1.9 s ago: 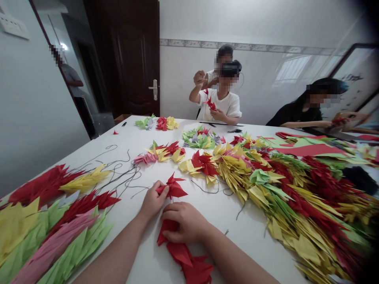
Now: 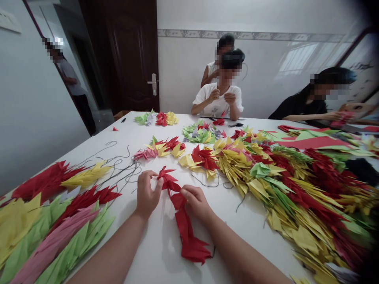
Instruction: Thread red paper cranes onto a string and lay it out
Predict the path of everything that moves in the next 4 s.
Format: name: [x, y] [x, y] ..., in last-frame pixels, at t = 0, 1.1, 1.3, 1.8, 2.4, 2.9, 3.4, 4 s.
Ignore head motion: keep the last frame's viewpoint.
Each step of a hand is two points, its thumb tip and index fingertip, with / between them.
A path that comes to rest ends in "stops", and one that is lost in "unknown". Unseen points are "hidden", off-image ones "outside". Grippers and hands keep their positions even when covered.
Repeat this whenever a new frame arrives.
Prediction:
string of red paper cranes: [181, 213] [178, 200] stops
left hand: [162, 179]/[159, 179] [172, 184]/[169, 189] [171, 183]/[165, 189] [174, 186]/[172, 189] [172, 185]/[173, 185] [171, 184]/[170, 188] stops
right hand: [181, 190]/[183, 201] [176, 189]/[183, 191] [177, 187]/[182, 189] [177, 187]/[181, 191] [175, 191]/[179, 188] stops

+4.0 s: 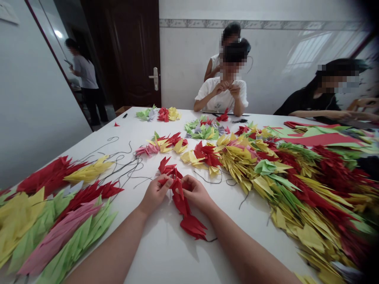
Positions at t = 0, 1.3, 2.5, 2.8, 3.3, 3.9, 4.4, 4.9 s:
left hand: [173, 179]/[171, 187] [170, 175]/[167, 182] [172, 178]/[171, 182] [171, 176]/[171, 179] [174, 178]/[170, 185] [175, 179]/[173, 185] [172, 179]/[169, 183] [175, 183]/[173, 176]
right hand: [175, 188]/[181, 187] [180, 183]/[184, 183] [180, 178]/[184, 186] [180, 179]/[185, 186] [179, 180]/[185, 187] [178, 181]/[186, 187] [177, 184]/[183, 180] [179, 184]/[183, 177]

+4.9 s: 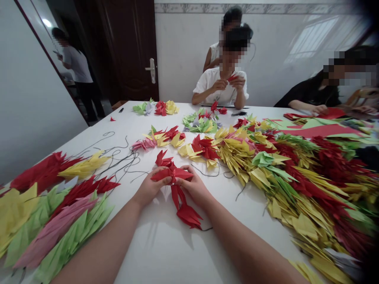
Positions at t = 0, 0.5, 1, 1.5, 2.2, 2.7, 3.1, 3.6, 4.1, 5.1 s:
left hand: [171, 176]/[170, 170] [172, 179]/[172, 173] [173, 182]/[173, 177] [172, 182]/[171, 178] [173, 184]/[173, 180] [172, 178]/[169, 184] [170, 174]/[169, 181] [174, 182]/[171, 180] [172, 175]/[169, 176] [170, 173]/[169, 173]
right hand: [175, 177]/[180, 171] [174, 180]/[174, 178] [175, 183]/[174, 180] [174, 181]/[175, 180] [174, 182]/[175, 184] [174, 178]/[177, 186] [174, 177]/[173, 181] [175, 183]/[172, 181] [178, 171]/[178, 179] [181, 170]/[183, 183]

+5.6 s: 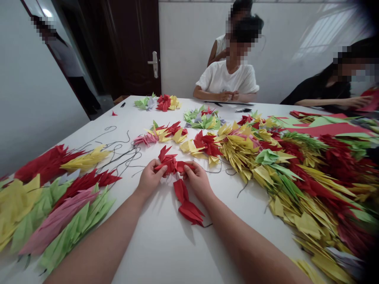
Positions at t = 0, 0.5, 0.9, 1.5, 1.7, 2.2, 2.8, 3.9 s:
string of red paper cranes: [179, 183] [175, 177] [174, 176] [175, 176] [176, 174] stops
left hand: [167, 165]/[160, 170] [160, 160]/[153, 164] [158, 161]/[153, 165] [164, 168]/[160, 165] [171, 175]/[165, 170] [181, 186]/[173, 184] [180, 187]/[173, 188] [171, 173]/[173, 178]
right hand: [185, 165]/[184, 165] [175, 176]/[182, 178] [178, 181]/[181, 180] [179, 181]/[185, 183] [181, 180]/[188, 181] [175, 187]/[182, 182] [173, 191]/[182, 182] [181, 174]/[182, 174]

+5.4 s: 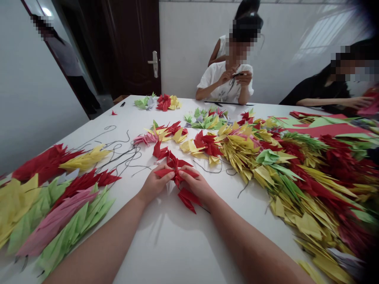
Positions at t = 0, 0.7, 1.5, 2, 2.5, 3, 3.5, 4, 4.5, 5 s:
string of red paper cranes: [176, 174] [175, 172] [176, 170] [178, 169] [177, 168] [177, 165] [175, 164] [176, 163] [174, 162] [174, 161]
left hand: [175, 171]/[172, 176] [172, 171]/[167, 168] [175, 177]/[174, 172] [176, 176]/[175, 174] [174, 173]/[173, 173] [171, 167]/[171, 160] [165, 162]/[164, 158] [166, 162]/[165, 160] [163, 162]/[165, 161] [164, 165]/[167, 162]
right hand: [179, 170]/[179, 176] [184, 174]/[181, 174] [182, 179]/[181, 175] [183, 176]/[185, 175] [184, 171]/[187, 174] [187, 165]/[184, 167] [189, 164]/[190, 167] [192, 161]/[190, 161] [186, 178]/[190, 181] [185, 190]/[184, 181]

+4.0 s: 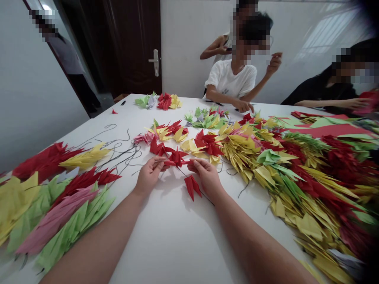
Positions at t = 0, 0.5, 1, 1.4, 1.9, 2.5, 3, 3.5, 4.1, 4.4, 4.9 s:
left hand: [166, 161]/[165, 159] [164, 161]/[165, 160] [165, 164]/[168, 162] [166, 166]/[170, 164] [180, 179]/[173, 176] [180, 176]/[172, 183] [174, 168]/[175, 174] [174, 173]/[172, 178] [171, 170]/[165, 179] [174, 171]/[172, 177] [175, 174]/[177, 175]
right hand: [193, 160]/[191, 160] [186, 178]/[191, 180] [185, 189]/[184, 181] [190, 173]/[194, 167] [182, 180]/[187, 165] [188, 173]/[183, 163] [184, 172]/[186, 166] [182, 171]/[183, 170] [177, 188]/[188, 195] [182, 175]/[187, 178] [182, 170]/[183, 178]

